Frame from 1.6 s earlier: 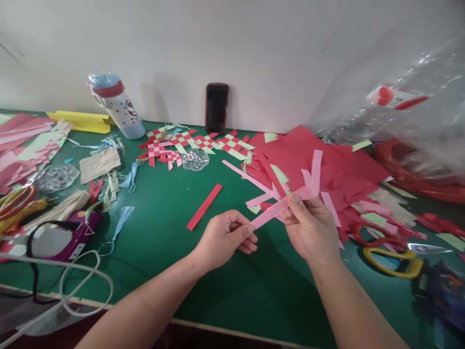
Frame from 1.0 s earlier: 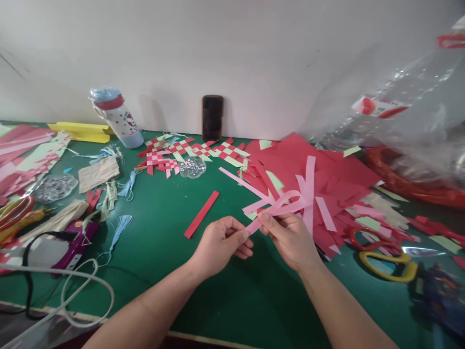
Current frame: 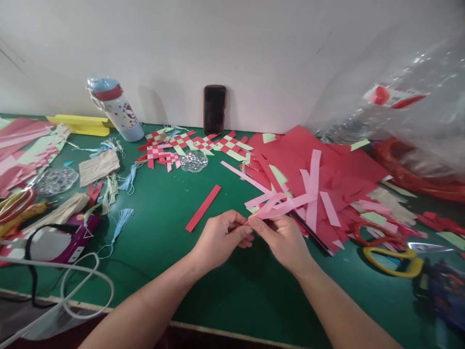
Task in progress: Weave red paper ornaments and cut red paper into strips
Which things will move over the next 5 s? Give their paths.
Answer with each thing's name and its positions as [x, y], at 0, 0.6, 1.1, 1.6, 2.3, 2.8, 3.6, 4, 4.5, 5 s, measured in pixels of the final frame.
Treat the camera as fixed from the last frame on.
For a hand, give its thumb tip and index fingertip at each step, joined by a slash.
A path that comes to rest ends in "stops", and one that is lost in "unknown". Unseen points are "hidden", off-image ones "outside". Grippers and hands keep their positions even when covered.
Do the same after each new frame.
pink paper strip: [267, 207] [268, 214] [266, 217] [269, 217] [270, 208] [267, 219] [294, 240] [275, 214] [275, 205] [275, 205]
left hand: [256, 226]/[248, 229] [254, 231]/[249, 237] [255, 232]/[249, 238] [255, 234]/[249, 240] [257, 229]/[248, 235] [255, 235]/[250, 240] [262, 262]/[258, 264] [257, 224]/[261, 231] [251, 228]/[253, 234] [256, 228]/[255, 234]
right hand: [248, 220]/[250, 230] [276, 202]/[282, 210] [281, 199]/[286, 204] [290, 196]/[289, 203] [252, 219]/[256, 227] [285, 200]/[289, 203] [275, 268]/[262, 256] [264, 222]/[270, 231] [262, 211]/[263, 213] [261, 212]/[261, 212]

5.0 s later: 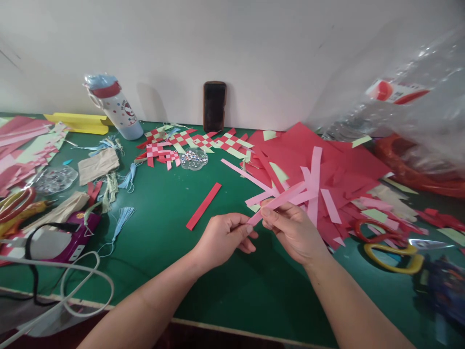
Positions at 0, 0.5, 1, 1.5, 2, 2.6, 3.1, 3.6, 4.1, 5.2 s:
pink paper strip: [276, 203] [276, 205] [272, 213] [261, 214] [263, 214] [265, 213] [268, 210] [263, 213] [264, 211] [197, 194]
left hand: [257, 225]/[255, 232] [264, 227]/[255, 236] [265, 241]/[258, 242] [252, 224]/[253, 236] [250, 224]/[255, 234] [250, 224]/[249, 238] [246, 223]/[251, 234] [248, 223]/[253, 233] [252, 222]/[253, 234] [184, 209]/[186, 216]
right hand: [262, 210]/[262, 210] [259, 212]/[264, 220] [278, 199]/[285, 210] [255, 214]/[258, 219] [268, 204]/[270, 213] [250, 219]/[255, 225] [294, 192]/[292, 197] [269, 203]/[267, 211] [265, 205]/[268, 214] [296, 187]/[286, 194]

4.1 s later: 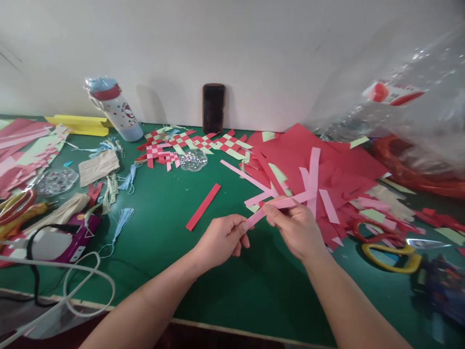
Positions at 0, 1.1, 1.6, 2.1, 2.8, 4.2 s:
pink paper strip: [263, 211] [196, 194] [207, 195] [199, 202] stops
pink paper strip: [299, 198] [299, 198] [299, 198] [299, 198] [289, 204] [241, 246]
left hand: [250, 222]/[251, 234] [183, 209]/[186, 216] [205, 206]/[203, 195] [257, 244]/[263, 241] [253, 236]/[260, 238] [261, 224]/[260, 231]
right hand: [263, 205]/[267, 214] [293, 187]/[284, 195] unknown

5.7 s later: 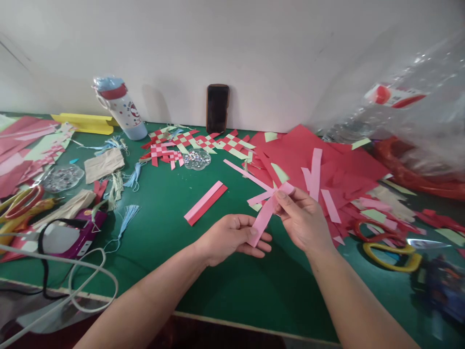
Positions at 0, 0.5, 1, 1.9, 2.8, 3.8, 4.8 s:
pink paper strip: [267, 211] [273, 202] [270, 201] [271, 208] [261, 211] [261, 209] [203, 191]
left hand: [260, 231]/[267, 232] [263, 226]/[264, 229] [263, 224]/[262, 230] [265, 226]/[261, 235] [255, 221]/[257, 233] [250, 220]/[249, 226] [191, 197]/[195, 191]
right hand: [276, 193]/[275, 196] [256, 211]/[259, 210] [254, 212]/[258, 214] [274, 195]/[276, 201] [263, 200]/[265, 208] [262, 201]/[266, 206] [311, 178]/[300, 184]

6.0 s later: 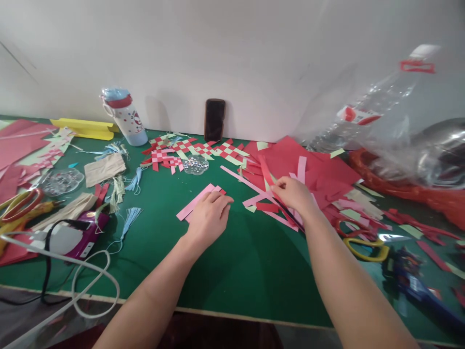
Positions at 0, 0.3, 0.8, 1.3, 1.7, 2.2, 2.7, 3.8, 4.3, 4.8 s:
red paper strip: [268, 177] [283, 180] [272, 233] [260, 221] [254, 218] [252, 220] [246, 210] [270, 198] stops
left hand: [227, 204]/[233, 203] [228, 205]/[235, 204] [239, 213]/[238, 181] [251, 213]/[256, 208] [258, 222]/[262, 215] [255, 227]/[260, 214] [249, 219]/[255, 210] [257, 221]/[250, 222] [257, 216]/[248, 221] [260, 219]/[251, 223]
right hand: [274, 187]/[277, 189] [289, 171]/[288, 173] [265, 200]/[264, 206] [262, 206]/[258, 213] [262, 202]/[262, 205] [258, 203]/[259, 209] [257, 204]/[259, 204] [265, 199]/[269, 210] [265, 200]/[268, 210] [262, 202]/[266, 213]

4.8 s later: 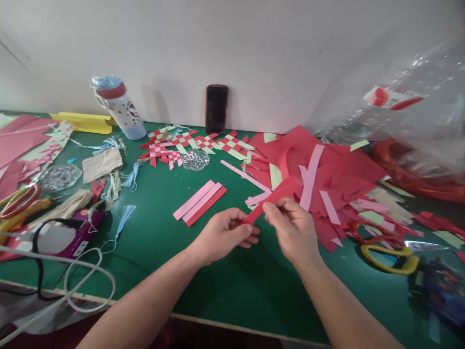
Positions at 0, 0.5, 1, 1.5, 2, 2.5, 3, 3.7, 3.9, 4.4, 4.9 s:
red paper strip: [273, 199] [266, 200] [264, 203] [265, 202] [267, 205] [263, 206] [261, 208] [257, 206] [263, 213] [263, 215] [264, 205]
left hand: [262, 224]/[251, 226] [254, 217]/[247, 226] [253, 219]/[245, 228] [253, 212]/[253, 225] [244, 217]/[247, 228] [243, 217]/[246, 229] [248, 214]/[248, 227] [249, 213]/[249, 228] [254, 222]/[253, 239] [257, 225]/[262, 242] [262, 228]/[262, 222]
right hand: [265, 203]/[269, 216] [249, 213]/[254, 225] [260, 204]/[264, 215] [257, 207]/[258, 215] [253, 209]/[251, 214] [265, 202]/[263, 205] [258, 207]/[257, 213] [264, 211]/[259, 208] [259, 227]/[250, 213] [262, 218]/[262, 222] [265, 202]/[271, 212]

